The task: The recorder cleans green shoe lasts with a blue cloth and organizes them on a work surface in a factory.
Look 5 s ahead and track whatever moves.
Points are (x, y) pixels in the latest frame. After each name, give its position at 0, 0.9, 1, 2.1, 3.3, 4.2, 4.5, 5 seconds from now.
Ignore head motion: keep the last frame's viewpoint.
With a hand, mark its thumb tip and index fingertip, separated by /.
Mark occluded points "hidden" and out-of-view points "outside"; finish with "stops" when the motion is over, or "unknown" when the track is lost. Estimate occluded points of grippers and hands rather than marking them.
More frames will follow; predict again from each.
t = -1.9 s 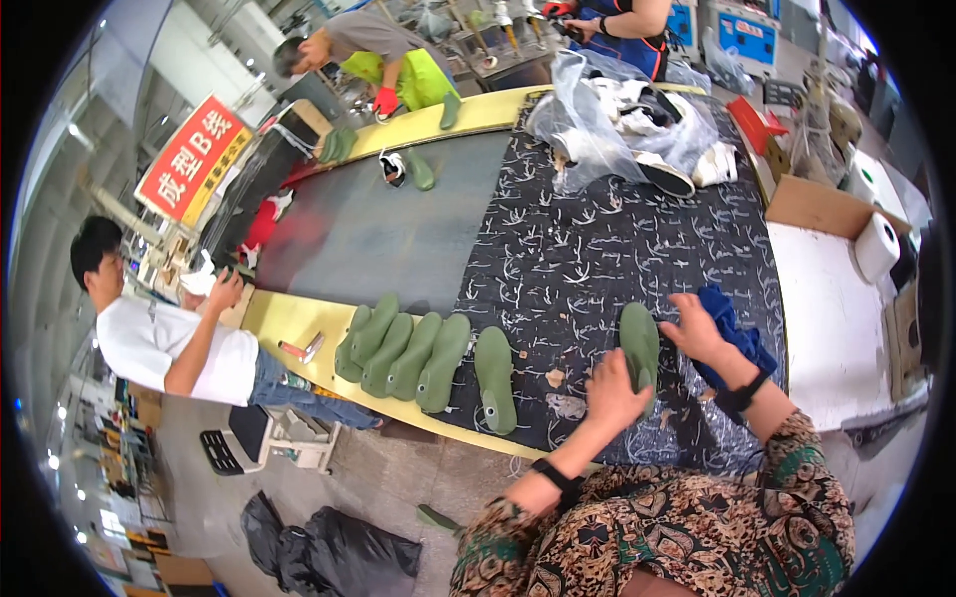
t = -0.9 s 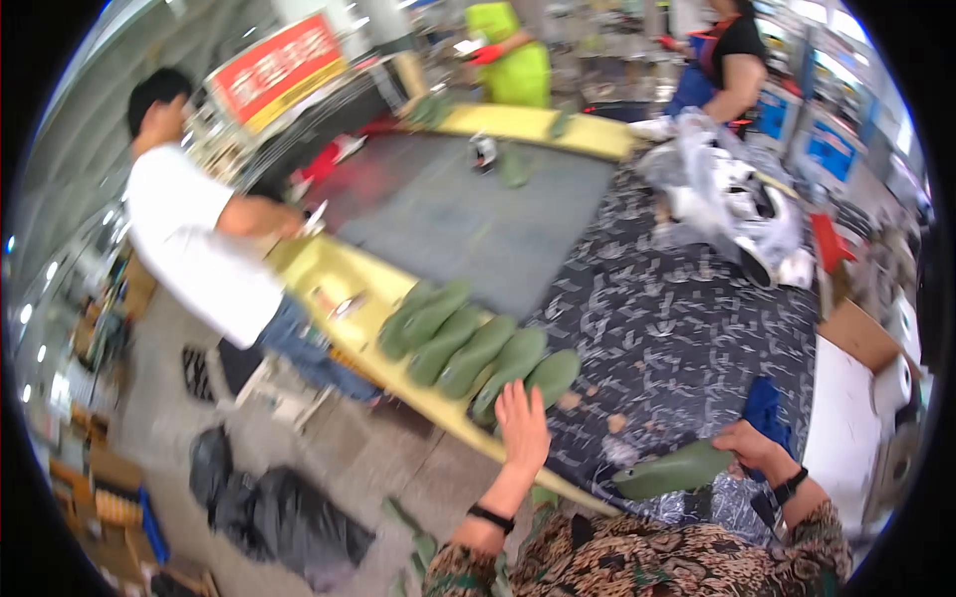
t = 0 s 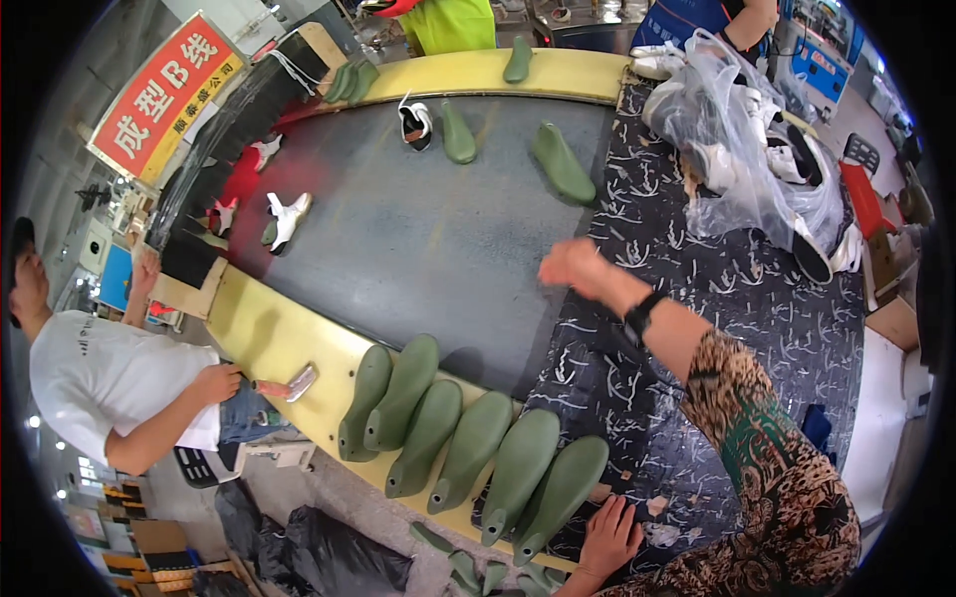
green shoe last: hidden outside outside outside outside outside (570, 565) (673, 403)
green shoe last: hidden (531, 574) (531, 574) (531, 574) (545, 563) (529, 593) (608, 566) (715, 420)
left hand: (637, 525)/(632, 506) (640, 502)/(630, 495) (639, 505)/(629, 497) outside outside outside outside/(569, 596) (710, 452)/(695, 445)
right hand: (554, 267)/(552, 267) (696, 459)/(703, 438) (694, 459)/(701, 438) (532, 561)/(517, 565) (562, 548)/(545, 544) outside/(551, 587) (634, 569)/(620, 569) (730, 432)/(736, 470)

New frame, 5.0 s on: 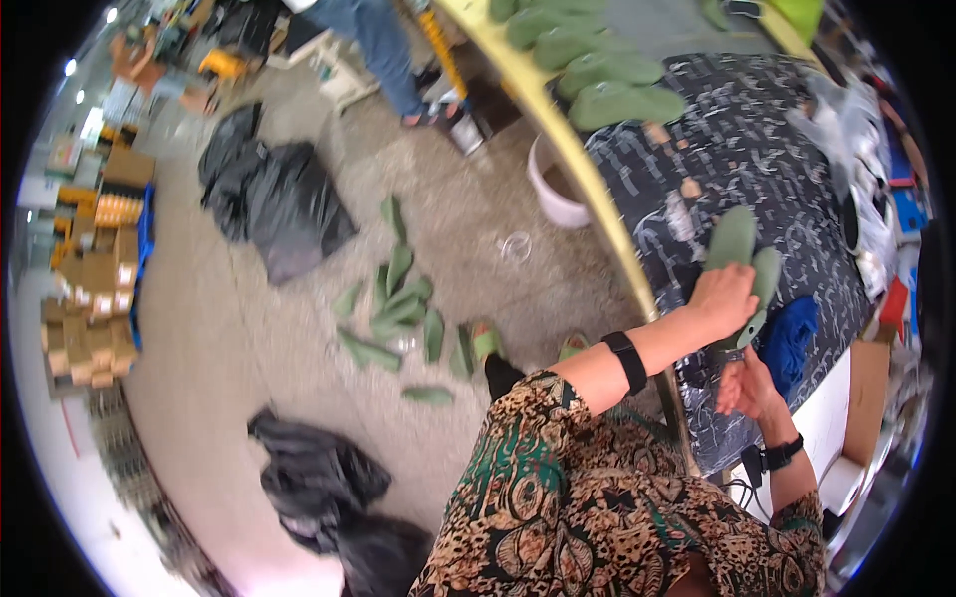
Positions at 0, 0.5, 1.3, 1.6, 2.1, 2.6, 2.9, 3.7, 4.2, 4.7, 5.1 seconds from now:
green shoe last: (729, 257) (660, 308) stops
green shoe last: (759, 294) (677, 358) stops
green shoe last: (473, 433) (473, 433) (473, 433) (488, 425) (446, 429) (375, 339) (399, 303) (489, 269) (476, 255) (488, 306) (566, 334)
green shoe last: (462, 352) (462, 352) (462, 352) (466, 356) (442, 325) (471, 281) (555, 288) (675, 256) (640, 223) (688, 353) (706, 430)
left hand: (745, 300)/(737, 281) (466, 425)/(459, 422) (520, 453)/(502, 444) (523, 434)/(509, 426) (470, 440)/(462, 442) (385, 334)/(383, 331) (405, 287)/(411, 285) (492, 245)/(501, 252) (479, 228)/(492, 238) (498, 285)/(505, 280) (583, 330)/(589, 309)
right hand: (752, 336)/(726, 380) (610, 371)/(608, 382) (468, 343)/(480, 345) (458, 345)/(474, 341) (441, 319)/(445, 321) (476, 243)/(473, 245) (585, 244)/(569, 243) (713, 219)/(678, 221) (657, 184)/(634, 190) (731, 308)/(696, 299) (771, 384)/(728, 367)

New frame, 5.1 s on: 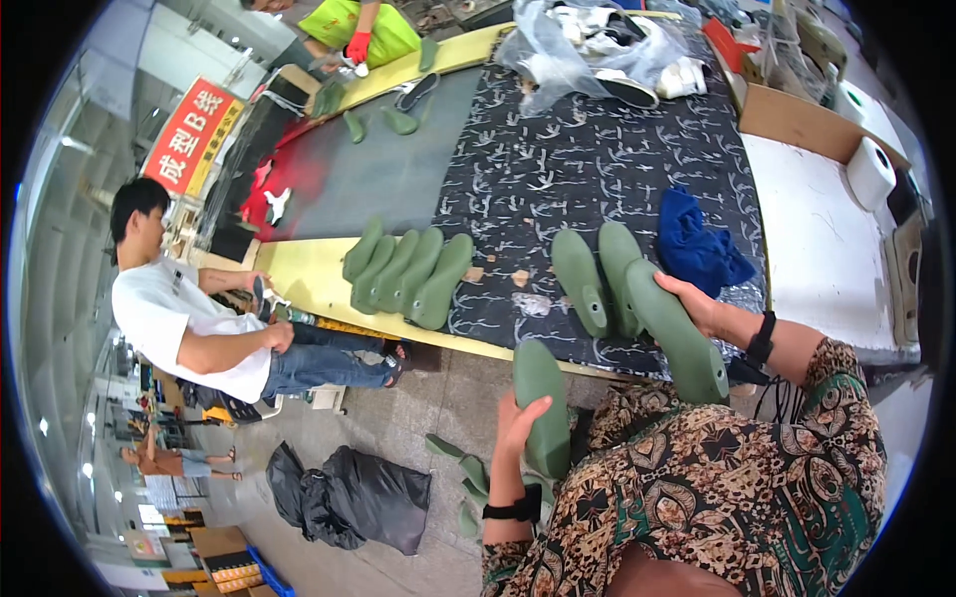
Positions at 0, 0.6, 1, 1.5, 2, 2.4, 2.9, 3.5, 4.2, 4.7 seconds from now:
blue cloth: (698, 243) (698, 243) (698, 243) (737, 277) (688, 176) (614, 186) (588, 167) (769, 260) (753, 257) (836, 290)
green shoe last: (541, 407) (514, 246) (518, 203) (527, 220) (526, 214) (544, 229) (568, 236) (560, 214) (534, 305) (550, 264)
green shoe last: (675, 331) (602, 212) (553, 195) (585, 213) (577, 231) (590, 252) (614, 240) (604, 221) (584, 306) (590, 254)
left hand: (545, 396)/(542, 383) (535, 217)/(498, 219) (523, 203)/(509, 190) (574, 243)/(554, 210) (571, 253)/(524, 224) (598, 256)/(568, 253) (611, 252)/(584, 254) (602, 242)/(572, 254) (596, 358)/(567, 361) (564, 503)/(550, 500)
right hand: (658, 267)/(636, 297) (607, 158)/(590, 183) (549, 193)/(543, 178) (705, 307)/(708, 262) (666, 186)/(672, 158) (590, 202)/(590, 176) (554, 193)/(545, 174) (772, 281)/(777, 250) (748, 264)/(750, 234) (838, 293)/(828, 258)

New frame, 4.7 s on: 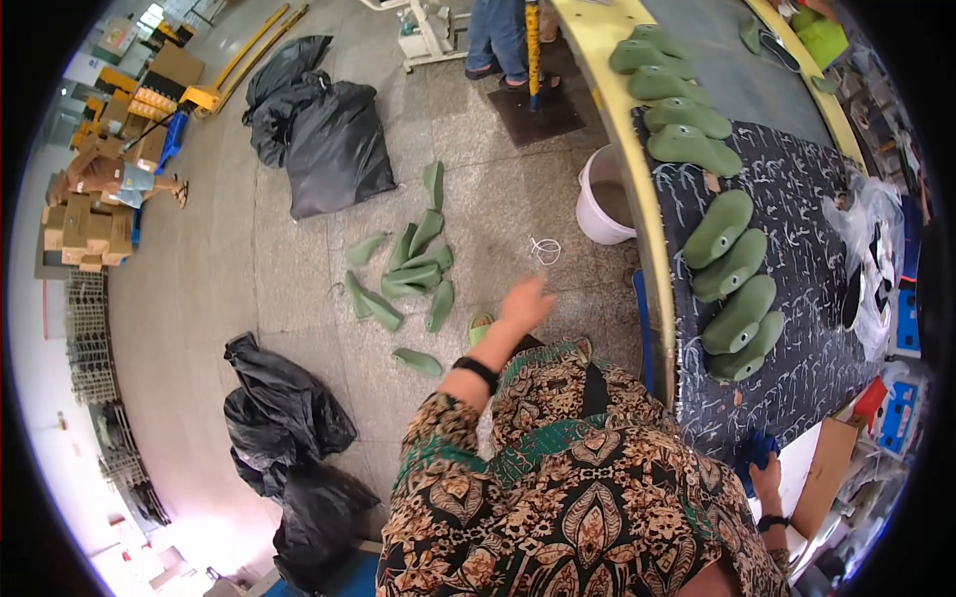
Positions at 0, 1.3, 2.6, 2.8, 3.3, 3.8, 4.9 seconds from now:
blue cloth: (757, 460) hidden hidden hidden (800, 400) (800, 400) (804, 341)
green shoe last: (418, 361) (418, 361) (413, 337) (415, 281) (556, 254) (749, 337) (771, 328)
green shoe last: (439, 304) (439, 304) (481, 235) (507, 218) (659, 297) (765, 366) (766, 360)
left hand: (549, 304)/(539, 289) (394, 378)/(394, 363) (416, 352)/(405, 370) (412, 304)/(400, 324) (508, 263)/(474, 264) (723, 334)/(703, 314) (724, 365)/(728, 344)
right hand: (754, 464)/(771, 447) (429, 317)/(449, 325) (488, 252)/(496, 262) (511, 241)/(519, 250) (645, 324)/(638, 340) (741, 374)/(725, 391) (787, 317)/(795, 320)

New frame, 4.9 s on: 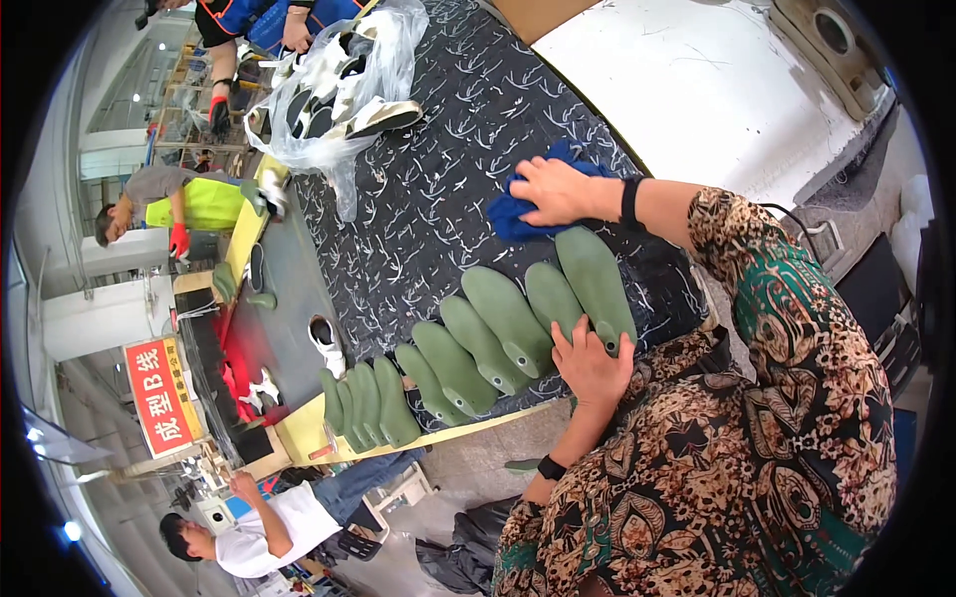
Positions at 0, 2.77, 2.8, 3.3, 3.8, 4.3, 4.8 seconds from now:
green shoe last: (394, 403) (394, 403) (394, 403) (397, 389) (343, 403) stops
green shoe last: (367, 404) (367, 404) (367, 404) (372, 395) (329, 412) stops
green shoe last: (351, 410) (318, 414) stops
green shoe last: (429, 384) (429, 384) (429, 384) (429, 384) (429, 384) (420, 366) (429, 358)
green shoe last: (453, 367) (453, 367) (453, 367) (453, 367) (453, 367) (451, 355) (456, 348)
green shoe last: (554, 303) (519, 358) stops
green shoe last: (596, 287) (529, 346) stops
left hand: (622, 335)/(596, 336) (341, 418)/(331, 428) (345, 413)/(334, 421) (412, 413)/(399, 416) (355, 401)/(341, 411) (488, 380)/(466, 378) (475, 379)/(459, 381)
right hand: (527, 216)/(523, 191) (646, 236)/(624, 186) (650, 236)/(629, 186) (629, 252)/(614, 200) (607, 249)/(593, 201) (602, 258)/(587, 212) (618, 240)/(600, 199)

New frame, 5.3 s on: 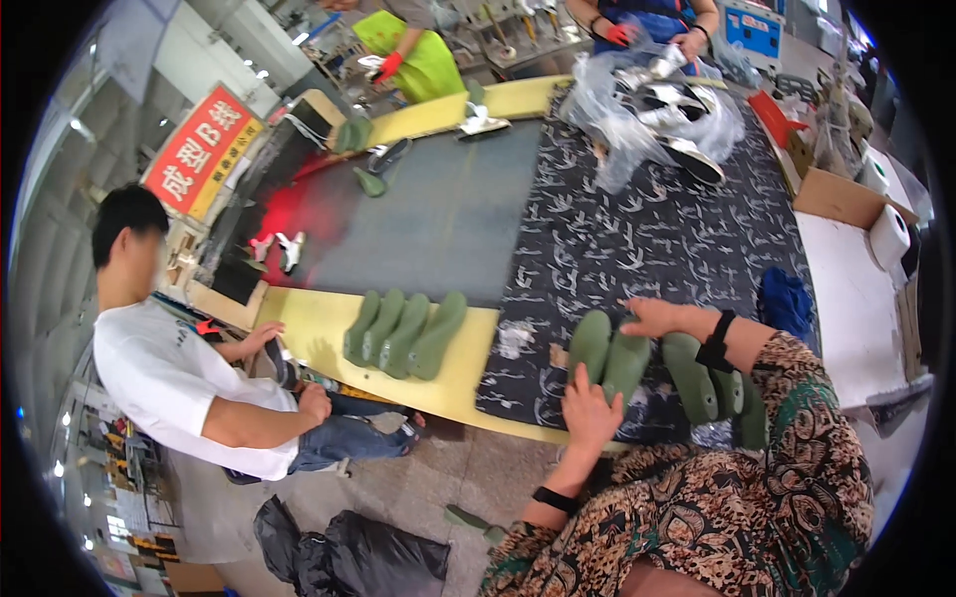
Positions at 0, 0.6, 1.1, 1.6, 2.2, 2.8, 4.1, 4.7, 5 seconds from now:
green shoe last: (690, 376) (690, 376) (690, 376) (637, 366) (588, 327) (588, 327) (588, 327) hidden hidden
green shoe last: (726, 385) (726, 385) (726, 385) (672, 362) (624, 336) (624, 336) (624, 336) hidden hidden
green shoe last: (589, 351) (565, 350) (516, 338) (523, 335) (532, 326) hidden (413, 371) hidden hidden
green shoe last: (626, 363) (605, 364) (551, 349) (559, 346) (569, 339) hidden (440, 380) hidden hidden
green shoe last: (751, 413) (751, 413) (751, 413) (751, 413) (759, 387) (680, 369) (532, 450) hidden hidden
green shoe last: (779, 377) (779, 377) (779, 377) (779, 377) (785, 375) (719, 354) (559, 466) hidden hidden
left hand: (615, 397)/(593, 392) (585, 395)/(560, 393) (534, 379)/(513, 376) (542, 376)/(519, 377) (534, 362)/(513, 360) (531, 364)/(497, 357) (510, 583)/(514, 582) outside (494, 585)/(502, 585)
right hand: (623, 336)/(627, 308) (694, 295)/(700, 278) (718, 412)/(735, 374) (649, 398)/(674, 403) (760, 393)/(784, 376) (672, 386)/(696, 362) (489, 515)/(488, 504) (433, 514)/(440, 508) (433, 486)/(436, 479)

